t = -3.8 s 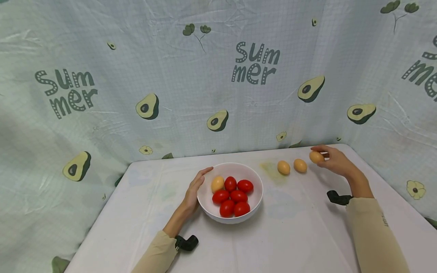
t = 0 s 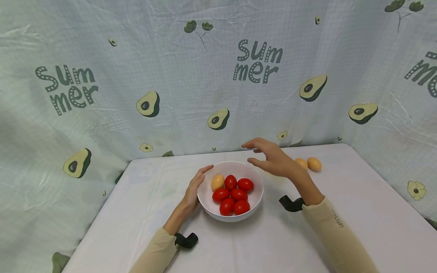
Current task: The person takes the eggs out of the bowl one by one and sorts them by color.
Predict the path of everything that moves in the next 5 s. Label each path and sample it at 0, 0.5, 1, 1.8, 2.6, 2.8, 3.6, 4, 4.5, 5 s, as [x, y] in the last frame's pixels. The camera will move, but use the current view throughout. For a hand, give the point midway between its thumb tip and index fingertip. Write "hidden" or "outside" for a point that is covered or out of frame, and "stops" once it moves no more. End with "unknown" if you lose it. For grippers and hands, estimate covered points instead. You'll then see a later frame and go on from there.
tan egg: [218, 182] [218, 182] [216, 184] [211, 197] [213, 203] [214, 200] [218, 189] [221, 185] [226, 177] [237, 170]
right hand: [242, 155] [218, 174] [214, 187] [209, 196] [210, 204] [210, 201] [209, 193] [212, 189] [219, 182] [229, 173]

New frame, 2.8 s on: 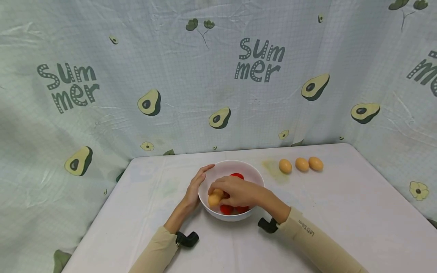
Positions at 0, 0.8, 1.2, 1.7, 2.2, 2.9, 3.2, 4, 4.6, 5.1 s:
tan egg: [215, 199] [219, 188] [222, 184] [227, 177] [238, 169] [253, 162] [258, 160] [281, 152] [305, 147] [326, 149]
right hand: [212, 200] [210, 192] [213, 188] [220, 181] [231, 172] [245, 164] [251, 162] [275, 154] [299, 148] [319, 148]

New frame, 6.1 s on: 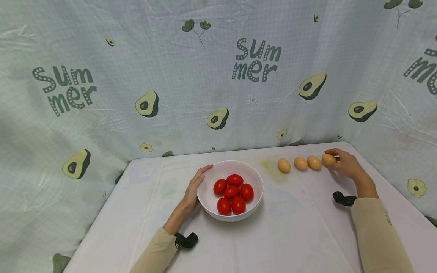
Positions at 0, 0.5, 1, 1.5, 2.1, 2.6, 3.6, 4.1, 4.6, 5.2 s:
right hand: [324, 159] [324, 160] [323, 161] [324, 159] [312, 146] [292, 142] [250, 158] [231, 168] [218, 175] [213, 183]

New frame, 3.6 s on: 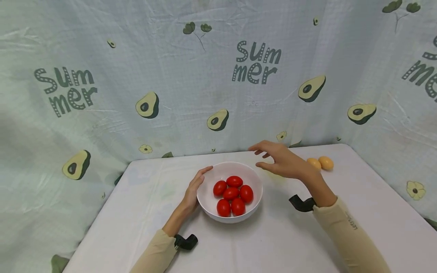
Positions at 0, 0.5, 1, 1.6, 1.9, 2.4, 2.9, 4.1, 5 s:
red egg: [220, 188] [220, 188] [220, 188] [220, 188] [219, 189] [218, 189] [217, 185] [238, 173] [279, 175]
right hand: [250, 159] [231, 170] [218, 176] [213, 185] [214, 188] [214, 192] [214, 187] [232, 178] [274, 177]

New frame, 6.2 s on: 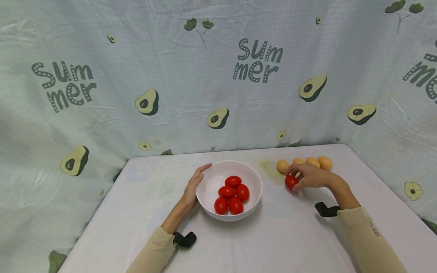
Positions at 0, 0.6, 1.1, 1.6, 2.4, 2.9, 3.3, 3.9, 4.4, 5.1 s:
right hand: [286, 183] [286, 184] [286, 184] [286, 183] [282, 175] [275, 170] [267, 170] [248, 174] [223, 183] [215, 203]

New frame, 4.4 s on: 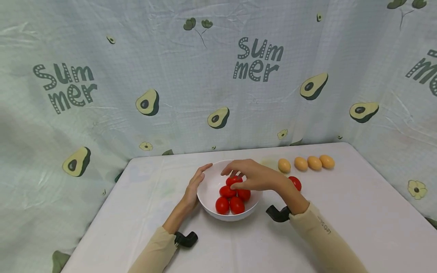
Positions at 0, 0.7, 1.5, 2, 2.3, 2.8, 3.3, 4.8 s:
red egg: [222, 206] [222, 206] [220, 205] [219, 206] [220, 206] [220, 203] [221, 200] [241, 179]
right hand: [224, 182] [215, 203] [215, 210] [215, 213] [215, 212] [214, 209] [215, 205] [233, 185]

